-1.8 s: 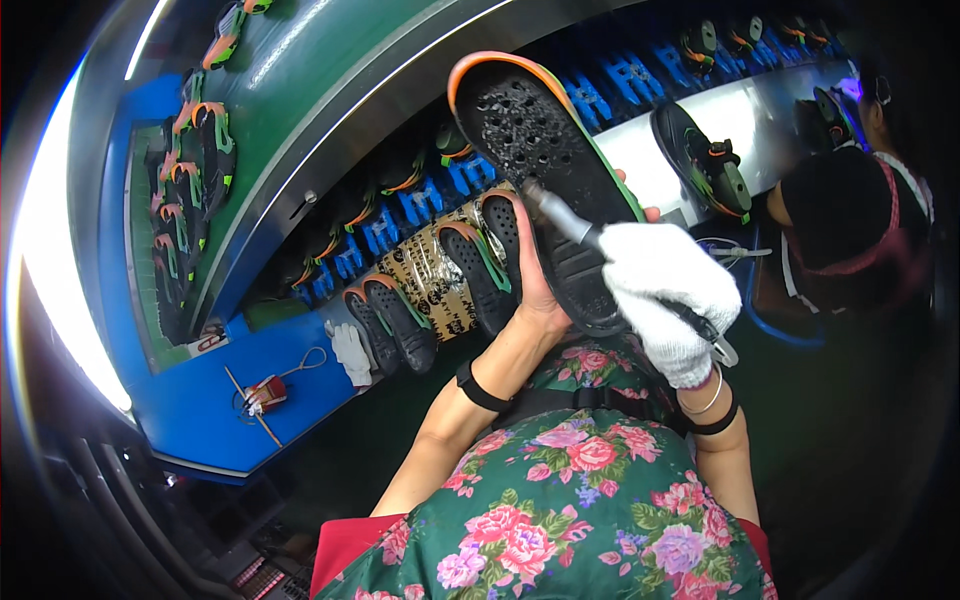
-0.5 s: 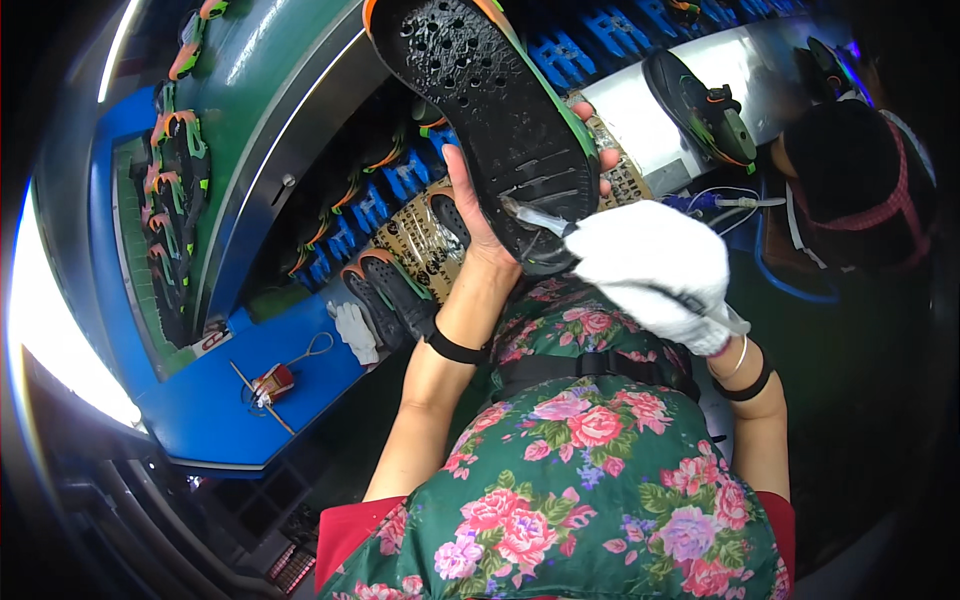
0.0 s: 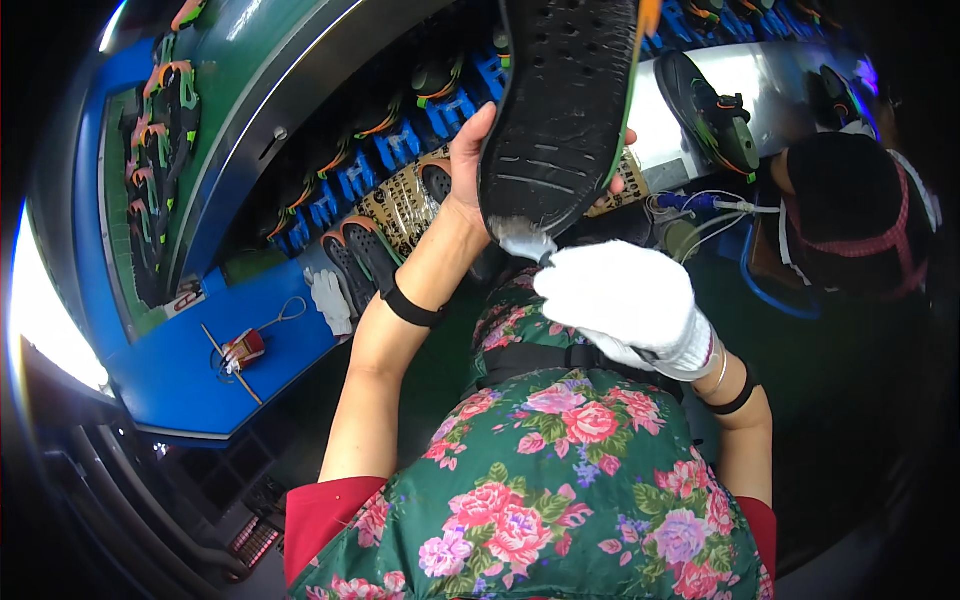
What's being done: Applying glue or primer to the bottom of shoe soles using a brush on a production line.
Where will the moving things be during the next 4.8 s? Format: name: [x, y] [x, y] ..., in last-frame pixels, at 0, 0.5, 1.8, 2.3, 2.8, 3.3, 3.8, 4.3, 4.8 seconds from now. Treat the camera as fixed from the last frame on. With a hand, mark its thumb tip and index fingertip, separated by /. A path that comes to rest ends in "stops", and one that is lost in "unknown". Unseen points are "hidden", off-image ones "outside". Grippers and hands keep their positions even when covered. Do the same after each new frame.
black shoe sole with orange and green trim: [558, 97] [621, 122] [518, 122] [386, 121] hidden hidden hidden hidden hidden
black shoe sole with orange and green trim: hidden hidden hidden hidden hidden hidden hidden [382, 48] [532, 236]
glue brush with feed tube: [570, 270] [580, 269] [589, 238] [669, 154] [635, 173] [672, 173] [737, 196] [740, 173] [639, 184]
left hand: [461, 92]/[595, 94] [502, 106]/[570, 115] [463, 136]/[540, 125] [300, 204]/[443, 114] [194, 143]/[223, 100] outside unknown
right hand: [580, 314]/[554, 305] [596, 300]/[573, 289] [586, 244]/[573, 229] [675, 176]/[686, 155] [624, 183]/[621, 155] [667, 181]/[664, 159] [733, 199]/[733, 180] [757, 188]/[765, 173] [675, 196]/[662, 160]

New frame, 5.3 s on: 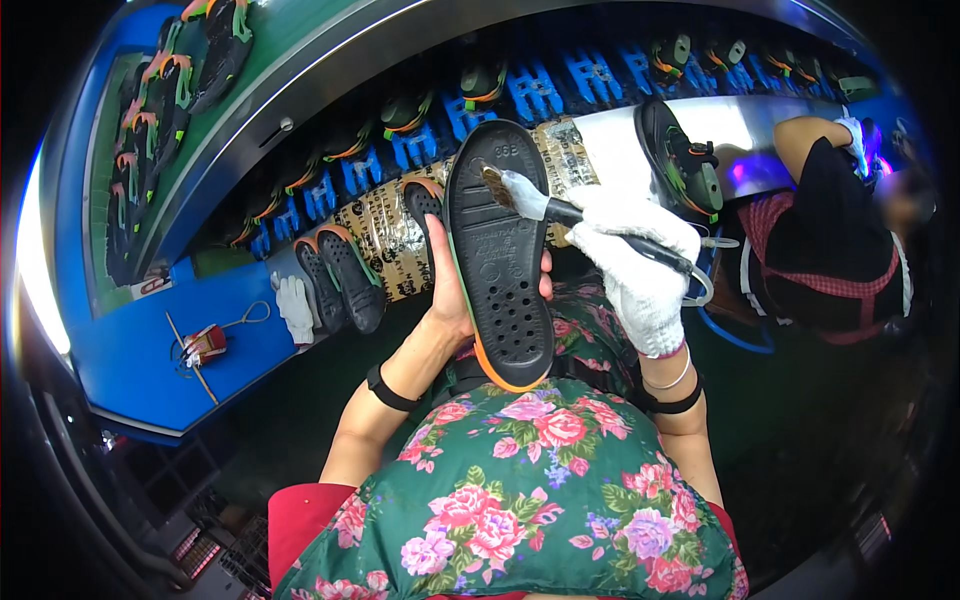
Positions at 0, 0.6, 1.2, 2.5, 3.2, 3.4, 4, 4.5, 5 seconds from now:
black shoe sole with orange and green trim: [499, 252] [566, 242] [558, 226] [534, 201] [503, 153] [495, 148] [494, 132] [490, 118] [508, 111]
glue brush with feed tube: [585, 220] [574, 231] [586, 217] [573, 238] [561, 255] [573, 250] [586, 263] [588, 266] [586, 273]
left hand: [415, 217]/[540, 235] [488, 204]/[589, 205] [482, 195]/[584, 198] [436, 166]/[557, 161] [419, 148]/[554, 145] [394, 143]/[546, 126] [379, 136]/[543, 117] [376, 127]/[538, 91] [388, 118]/[551, 98]
right hand: [583, 243]/[584, 217] [583, 250]/[572, 227] [585, 261]/[574, 235] [575, 279]/[560, 267] [559, 290]/[545, 276] [571, 287]/[564, 274] [578, 300]/[577, 286] [588, 290]/[589, 280] [584, 306]/[577, 293]

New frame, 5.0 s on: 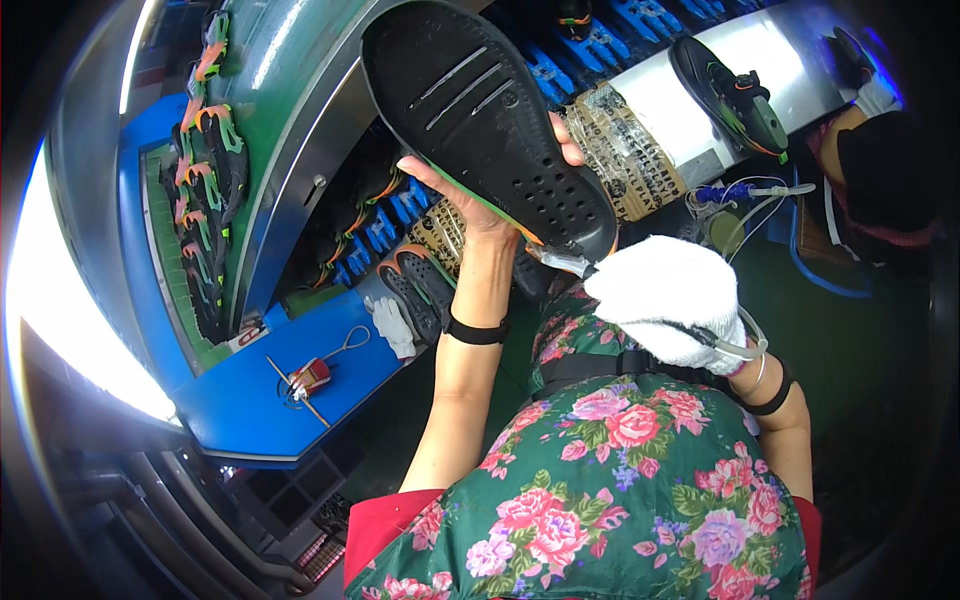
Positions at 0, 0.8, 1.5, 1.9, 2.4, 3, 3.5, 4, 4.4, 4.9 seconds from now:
black shoe sole with orange and green trim: [487, 132] [514, 117] [544, 55] [544, 42] [515, 57] [521, 67] [583, 107] [615, 134] [625, 174] [595, 177]
glue brush with feed tube: [612, 282] [655, 262] [647, 280] [658, 275] [666, 261] [660, 249] [646, 282] [649, 253] [681, 165] [680, 232]
left hand: [380, 179]/[526, 101] [362, 162]/[561, 64] [306, 141]/[602, 16] [315, 98]/[595, 8] [336, 99]/[574, 19] [356, 96]/[569, 21] [424, 76]/[618, 51] [513, 74]/[646, 116] [587, 155]/[632, 149] [522, 204]/[585, 177]
right hand: [619, 316]/[601, 308] [657, 291]/[658, 280] [656, 335]/[647, 321] [662, 332]/[657, 320] [665, 312]/[663, 304] [663, 280]/[668, 271] [669, 317]/[656, 309] [656, 292]/[649, 284] [691, 189]/[679, 167] [668, 255]/[663, 245]

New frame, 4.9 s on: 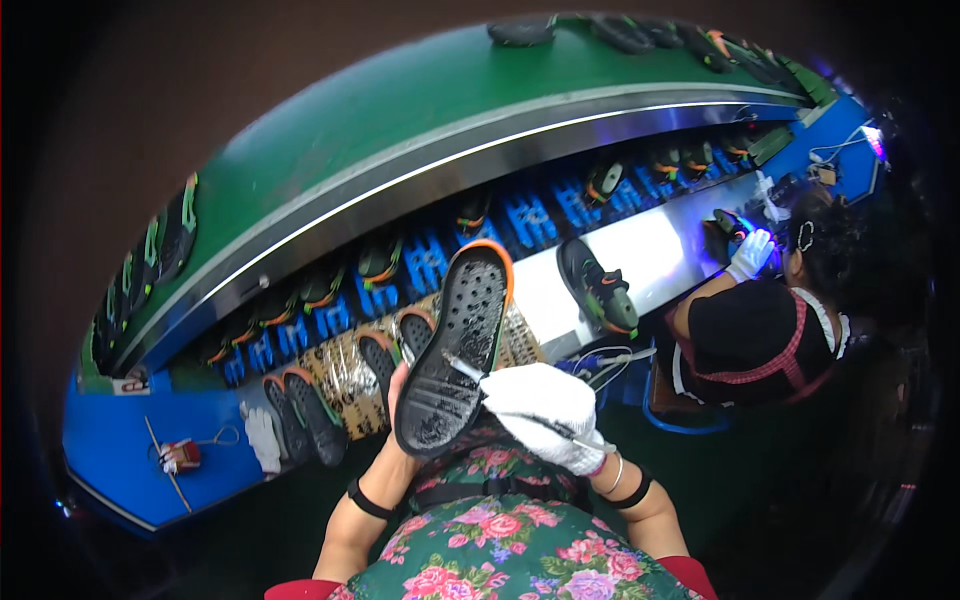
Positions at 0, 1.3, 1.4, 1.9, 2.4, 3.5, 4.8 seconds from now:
black shoe sole with orange and green trim: [458, 348] [462, 317] [451, 310] [438, 281] [426, 281] [494, 295] [398, 307]
glue brush with feed tube: [507, 393] [496, 347] [478, 367] [484, 365] [489, 386] [482, 389] [577, 356]
left hand: [398, 359]/[450, 347] [412, 337]/[480, 327] [406, 325]/[480, 309] [387, 297]/[479, 268] [384, 288]/[467, 257] [418, 284]/[482, 284] [337, 340]/[432, 292]
right hand: [498, 408]/[493, 401] [495, 379]/[484, 368] [488, 388]/[478, 380] [478, 398]/[468, 384] [491, 403]/[484, 395] [497, 427]/[474, 418] [583, 372]/[589, 363]

